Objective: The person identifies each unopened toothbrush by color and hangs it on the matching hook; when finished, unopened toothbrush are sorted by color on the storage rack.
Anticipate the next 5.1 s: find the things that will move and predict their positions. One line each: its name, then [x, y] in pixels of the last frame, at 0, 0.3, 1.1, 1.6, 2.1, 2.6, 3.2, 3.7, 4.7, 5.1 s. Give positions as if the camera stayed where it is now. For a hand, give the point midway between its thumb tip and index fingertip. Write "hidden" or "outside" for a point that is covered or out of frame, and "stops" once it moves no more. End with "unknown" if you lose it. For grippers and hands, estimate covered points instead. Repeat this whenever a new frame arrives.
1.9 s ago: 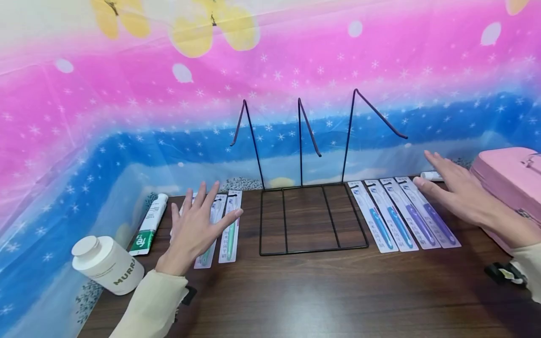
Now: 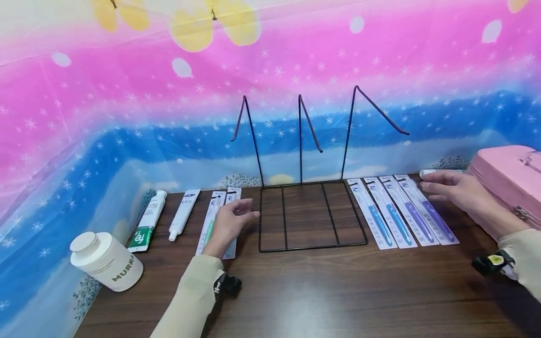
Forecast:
packaged purple toothbrush: [426, 208] [426, 208] [426, 208] [426, 208] [426, 209] [426, 207] [434, 194] [429, 176] [408, 179] [396, 177]
right hand: [410, 180] [409, 185] [407, 190] [405, 190] [402, 190] [400, 195] [412, 176] [417, 162] [401, 169] [388, 167]

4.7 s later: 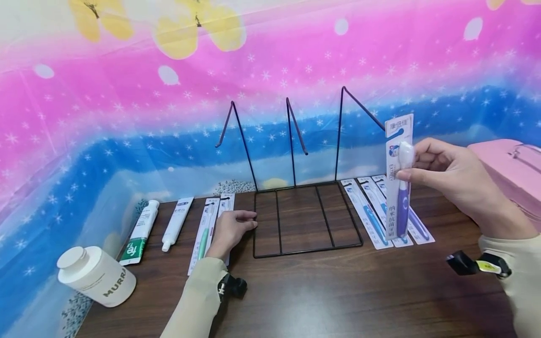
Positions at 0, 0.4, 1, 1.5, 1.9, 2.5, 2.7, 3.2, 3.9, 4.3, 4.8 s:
packaged purple toothbrush: [398, 177] [386, 175] [370, 159] [361, 144] [353, 134] [350, 133] stops
right hand: [391, 167] [378, 166] [365, 154] [356, 140] [348, 130] [345, 129] [348, 129] [379, 144] [393, 168] [390, 183] [385, 190]

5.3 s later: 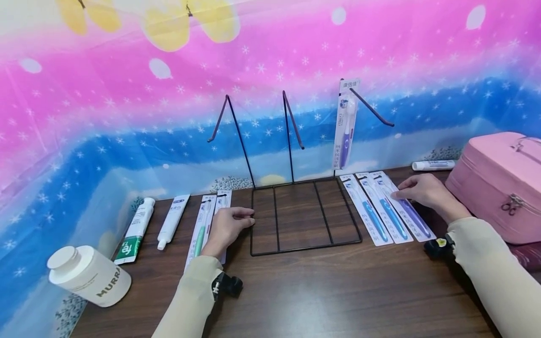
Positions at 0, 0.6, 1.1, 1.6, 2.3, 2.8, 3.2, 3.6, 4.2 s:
packaged purple toothbrush: [403, 205] [408, 205] [414, 194] [414, 174] [415, 148] [417, 143] [419, 143] [385, 164] [319, 182]
right hand: [384, 192] [388, 192] [392, 179] [397, 161] [406, 145] [410, 141] [411, 145] [381, 165] [322, 177]

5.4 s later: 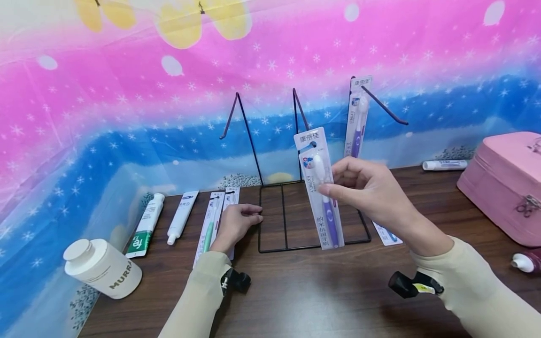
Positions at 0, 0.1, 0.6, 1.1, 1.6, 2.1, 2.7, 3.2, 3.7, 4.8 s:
packaged purple toothbrush: [320, 189] [320, 189] [315, 179] [308, 158] [306, 146] [303, 139] [302, 135] [298, 134] stops
right hand: [317, 184] [317, 185] [311, 175] [303, 155] [300, 142] [297, 136] [298, 133] [312, 148] [349, 152] [378, 176]

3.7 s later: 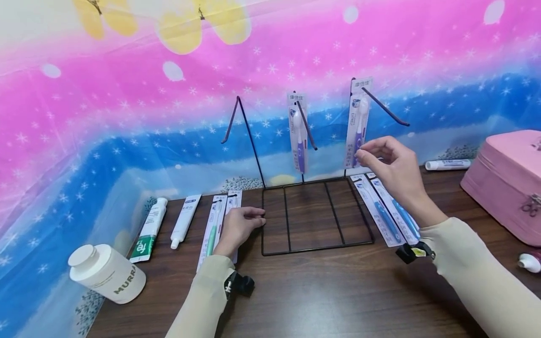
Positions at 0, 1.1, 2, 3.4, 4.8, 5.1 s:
packaged blue toothbrush: [395, 207] [395, 207] [397, 210] [422, 179] [452, 158] hidden
right hand: [350, 153] [380, 176] [379, 188] [397, 160] [424, 141] [405, 154]

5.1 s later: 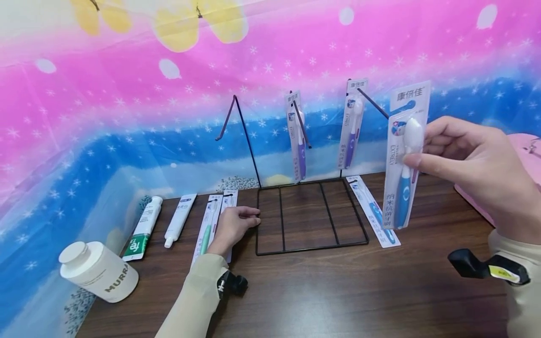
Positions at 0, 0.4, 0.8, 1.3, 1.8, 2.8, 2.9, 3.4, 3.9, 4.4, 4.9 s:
packaged blue toothbrush: [405, 157] [349, 181] [323, 184] [317, 186] [314, 187] [311, 178] [311, 178] [308, 187] [287, 195] [240, 179] [230, 179]
right hand: [399, 154] [347, 177] [320, 179] [314, 180] [310, 180] [307, 171] [307, 171] [306, 180] [287, 191] [241, 172] [229, 172]

